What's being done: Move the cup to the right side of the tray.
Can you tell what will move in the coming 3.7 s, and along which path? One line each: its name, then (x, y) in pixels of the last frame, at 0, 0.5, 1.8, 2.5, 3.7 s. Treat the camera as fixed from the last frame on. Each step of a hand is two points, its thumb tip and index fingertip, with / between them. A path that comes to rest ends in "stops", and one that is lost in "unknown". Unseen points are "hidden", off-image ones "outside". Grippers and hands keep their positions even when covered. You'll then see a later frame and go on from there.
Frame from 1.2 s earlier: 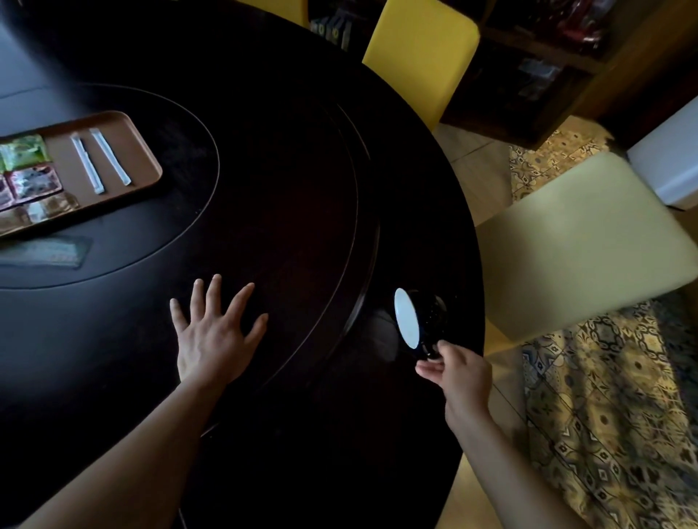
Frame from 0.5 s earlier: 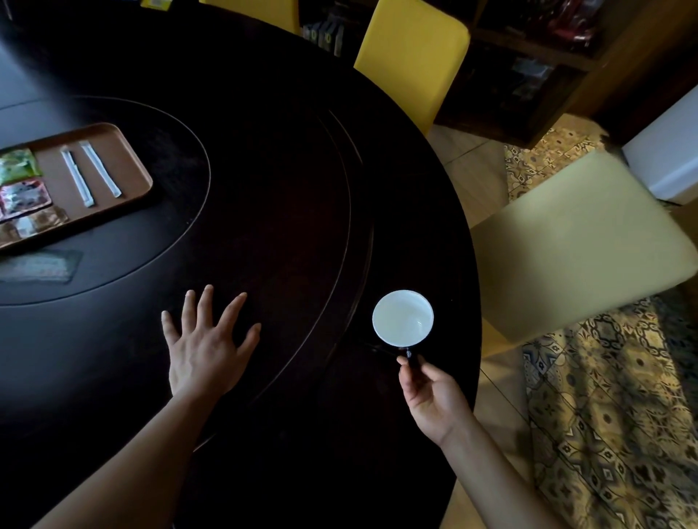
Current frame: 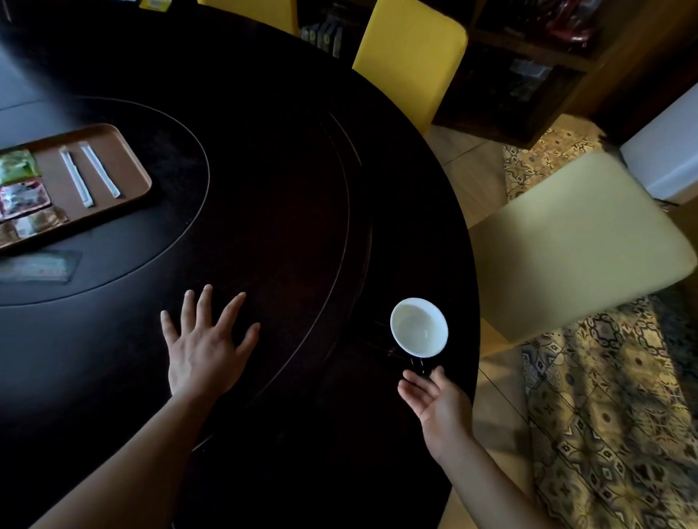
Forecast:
black cup with white interior: (418, 329) (418, 324) (225, 173) (174, 142) (152, 133)
left hand: (254, 325)/(236, 295) (255, 325)/(237, 294) (147, 279)/(122, 259) stops
right hand: (433, 368)/(423, 372) (419, 358)/(420, 370) (245, 185)/(251, 180) (192, 149)/(199, 152) (160, 152)/(174, 165)

